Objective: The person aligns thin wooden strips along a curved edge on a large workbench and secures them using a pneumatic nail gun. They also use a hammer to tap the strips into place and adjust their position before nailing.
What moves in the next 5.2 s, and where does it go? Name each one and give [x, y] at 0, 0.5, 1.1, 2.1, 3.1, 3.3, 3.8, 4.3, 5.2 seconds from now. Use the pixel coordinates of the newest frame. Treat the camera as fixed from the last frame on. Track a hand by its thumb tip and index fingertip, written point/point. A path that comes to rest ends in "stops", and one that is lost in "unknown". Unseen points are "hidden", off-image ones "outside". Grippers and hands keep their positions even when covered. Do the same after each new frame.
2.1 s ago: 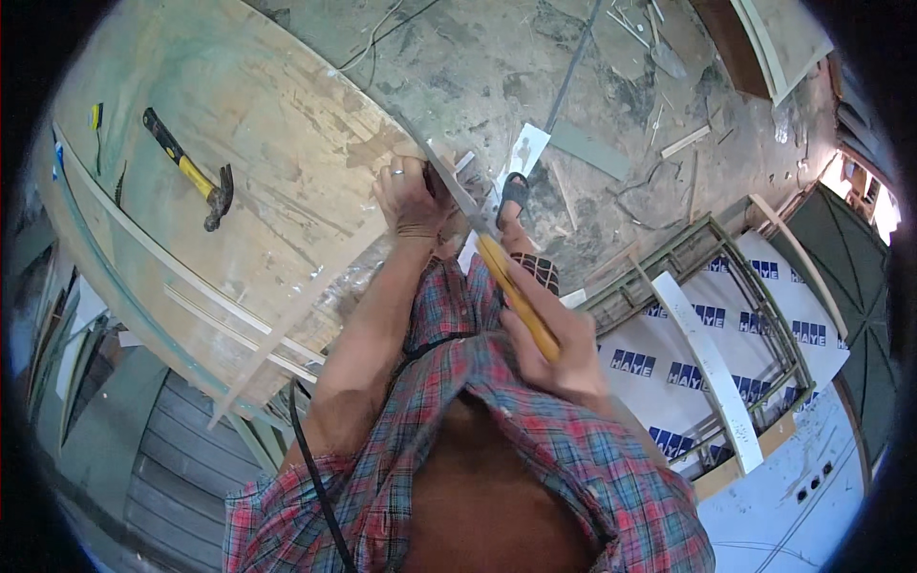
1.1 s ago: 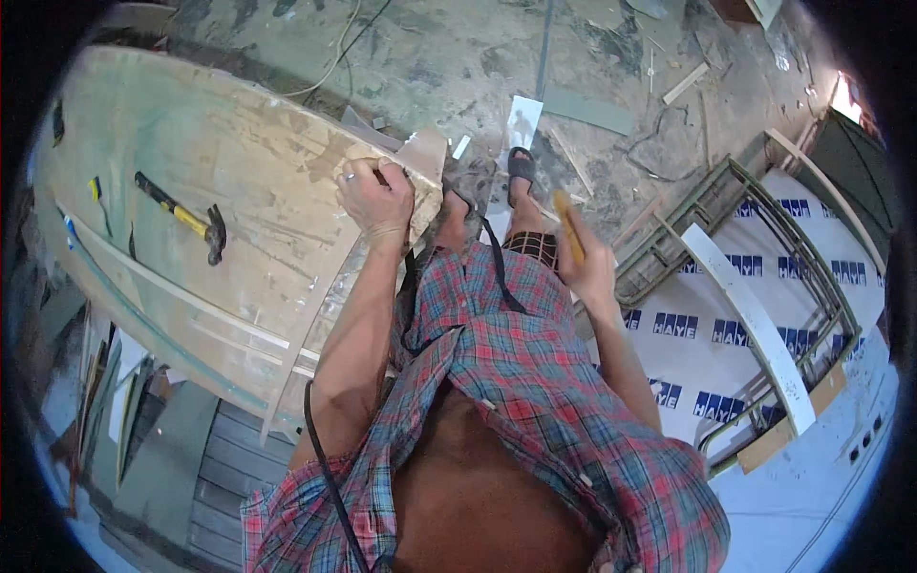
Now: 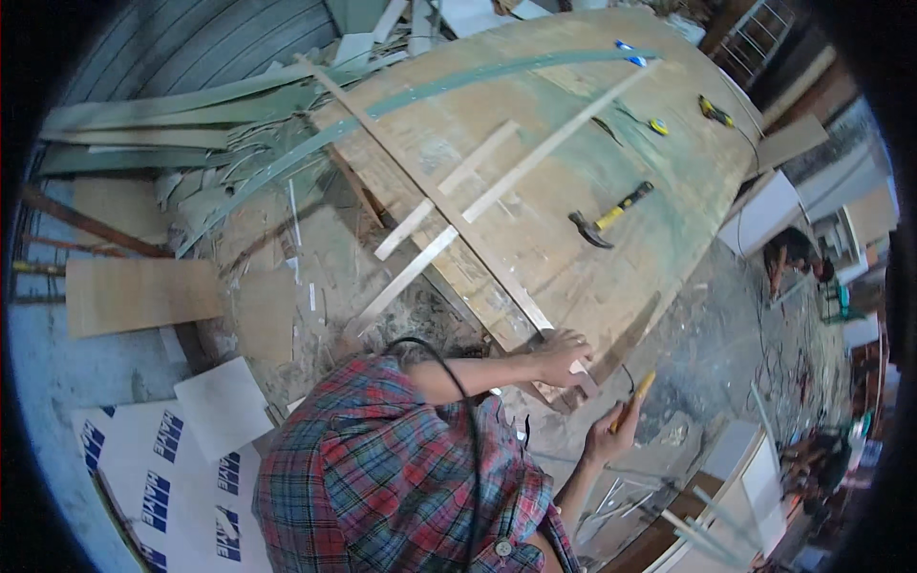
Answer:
hand saw with yellow handle: [630, 365] [633, 276] [633, 276] [633, 276] [633, 276] [633, 276] [622, 277] [616, 270] [548, 298]
long pale wooden strip: [444, 208] [457, 209] [440, 200] [552, 293] [756, 278] [742, 306] [692, 289] [663, 279] [696, 228]
left hand: [581, 376]/[588, 357] [379, 315]/[370, 304] [391, 354]/[381, 345] [494, 156]/[534, 146] [707, 374]/[692, 357] [673, 379]/[661, 358] [607, 330]/[583, 334] [578, 297]/[561, 314] [519, 340]/[497, 336]
right hand: [618, 406]/[638, 393] [544, 328]/[560, 304] [534, 321]/[543, 308] [597, 399]/[611, 373] [781, 330]/[768, 309] [782, 274]/[764, 258] [717, 254]/[704, 253] [699, 224]/[689, 227] [699, 221]/[688, 226]

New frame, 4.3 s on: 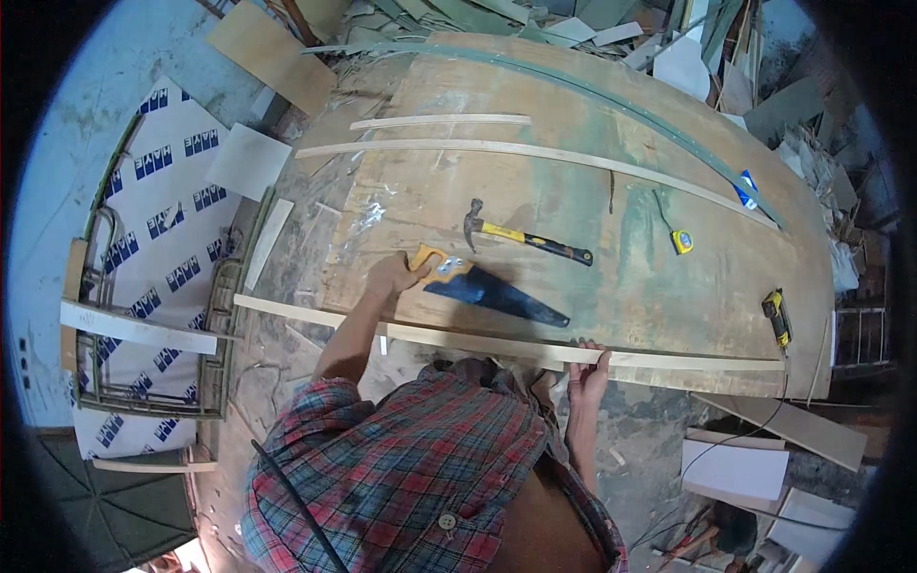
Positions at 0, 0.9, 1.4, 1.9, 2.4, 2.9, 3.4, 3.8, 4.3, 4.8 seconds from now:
hand saw with yellow handle: [480, 289] [423, 260] [417, 259] [444, 222] [477, 225] stops
long pale wooden strip: [516, 348] [616, 354] [607, 359] [600, 349] [580, 341] [601, 342] [644, 359] [630, 364] [627, 365] [633, 345]
long green strip with white dots: [573, 83] [573, 83] [573, 83] [573, 83] [573, 83] [573, 83] [573, 83] [573, 83] [618, 134] [645, 140]
left hand: [420, 265]/[404, 268] [370, 259]/[364, 243] [359, 267]/[347, 269] [390, 237]/[376, 242] [484, 333]/[493, 312] [482, 324]/[483, 297] [630, 338]/[623, 313] [634, 338]/[617, 312] [645, 340]/[622, 320] [655, 314]/[628, 302]
right hand: [610, 351]/[598, 342] [617, 351]/[602, 345] [593, 355]/[581, 350] [572, 342]/[556, 341] [568, 334]/[550, 332] [606, 361]/[593, 363] [765, 288]/[754, 283] [776, 243]/[771, 241] [777, 230]/[773, 232] [806, 254]/[802, 252]

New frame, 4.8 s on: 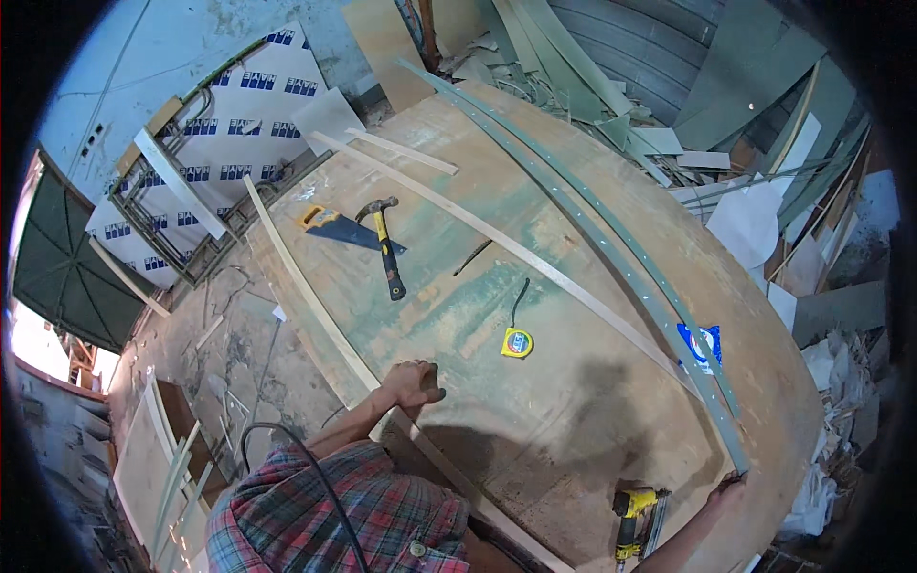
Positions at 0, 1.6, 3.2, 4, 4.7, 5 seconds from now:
long pale wooden strip: [384, 398] [421, 363] stops
long green strip with white dots: [602, 246] [526, 293] [272, 277] [196, 134] [325, 375] [385, 428]
left hand: [441, 397]/[432, 372] [479, 189]/[496, 197] outside [175, 187]/[174, 159] [202, 326]/[214, 319] [227, 293]/[243, 290]
right hand: [747, 473]/[743, 468] outside [353, 435]/[355, 424] [285, 324]/[296, 311] [304, 414]/[323, 370] [310, 439]/[318, 407]

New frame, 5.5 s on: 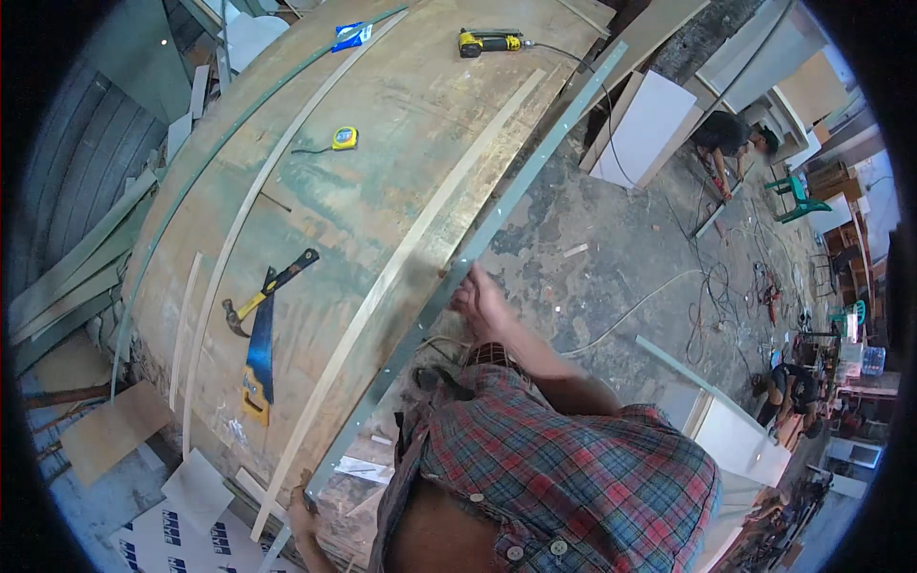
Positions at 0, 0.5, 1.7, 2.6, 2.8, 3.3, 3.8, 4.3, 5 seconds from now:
long pale wooden strip: [394, 265] [394, 265] [396, 280] [377, 305] [367, 294] [443, 251] [466, 213] [454, 228] [444, 246]
long green strip with white dots: [444, 291] [406, 308] [414, 289] [405, 318] [405, 318] [438, 260] [449, 229] [443, 240] [436, 256]
left hand: [313, 505]/[302, 485] [301, 516]/[295, 500] [291, 490]/[270, 480] [341, 392]/[320, 389] [333, 388]/[314, 379] [361, 416]/[335, 394] [345, 437]/[330, 431] [337, 433]/[326, 439] [349, 414]/[331, 400]
right hand: [473, 258]/[441, 266] [417, 290]/[403, 306] [424, 297]/[421, 298] [480, 155]/[463, 155] [472, 142]/[454, 139] [522, 153]/[501, 142] [504, 171]/[490, 162] [499, 173]/[482, 164] [501, 174]/[483, 165]

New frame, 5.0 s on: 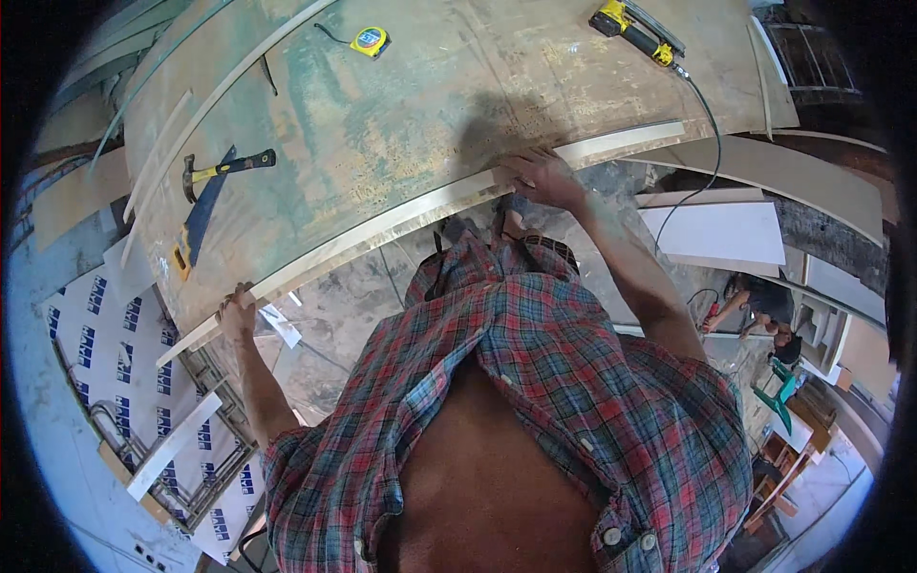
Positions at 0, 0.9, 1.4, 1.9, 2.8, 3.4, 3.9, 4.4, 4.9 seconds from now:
long pale wooden strip: [405, 213] [498, 171] [566, 151] [590, 139] [601, 138] [554, 155] [475, 186] [492, 181] [500, 183]
long green strip with white dots: [405, 203] hidden hidden hidden hidden hidden [453, 192] [472, 186] [479, 191]
left hand: [252, 304]/[243, 284] [514, 192]/[512, 145] [626, 153]/[629, 122] [629, 148]/[627, 128] [631, 148]/[626, 128] [638, 152]/[632, 135] [515, 185]/[502, 159] [502, 189]/[503, 161] [504, 187]/[499, 165]
right hand: [514, 184]/[502, 161] [618, 148]/[622, 125] [672, 141]/[674, 124] [666, 140]/[666, 127] [669, 138]/[665, 129] [665, 132]/[660, 115] [661, 131]/[657, 123] [667, 133]/[665, 124] [670, 142]/[669, 130]

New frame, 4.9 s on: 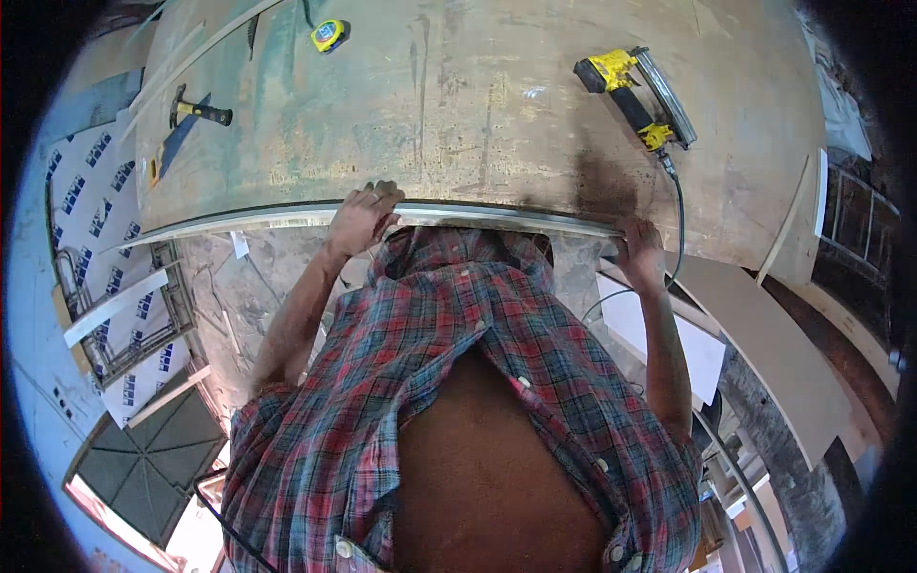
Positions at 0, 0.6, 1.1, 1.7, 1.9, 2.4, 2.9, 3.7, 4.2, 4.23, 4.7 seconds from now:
long pale wooden strip: [387, 213] [399, 206] [421, 206] [444, 201] [450, 203] [450, 202] [456, 202] [531, 214] [475, 205] [475, 205] [458, 202]
long green strip with white dots: [387, 206] [400, 200] [420, 199] [445, 195] [452, 196] [452, 195] [457, 195] [533, 207] [477, 198] [477, 199] [458, 196]
left hand: [395, 216]/[401, 194] [397, 214]/[401, 190] [430, 212]/[439, 191] [436, 208]/[446, 187] [438, 209]/[446, 188] [439, 206]/[450, 187] [550, 217]/[558, 190] [538, 210]/[544, 192] [532, 216]/[540, 194] [533, 216]/[541, 194] [549, 214]/[556, 196]
right hand: [617, 238]/[622, 225] [617, 230]/[624, 217] [612, 230]/[620, 212] [623, 224]/[629, 208] [626, 223]/[635, 203] [630, 225]/[634, 204] [632, 221]/[633, 204] [622, 232]/[633, 209] [662, 190]/[657, 171] [663, 173]/[659, 155] [605, 105]/[620, 85]

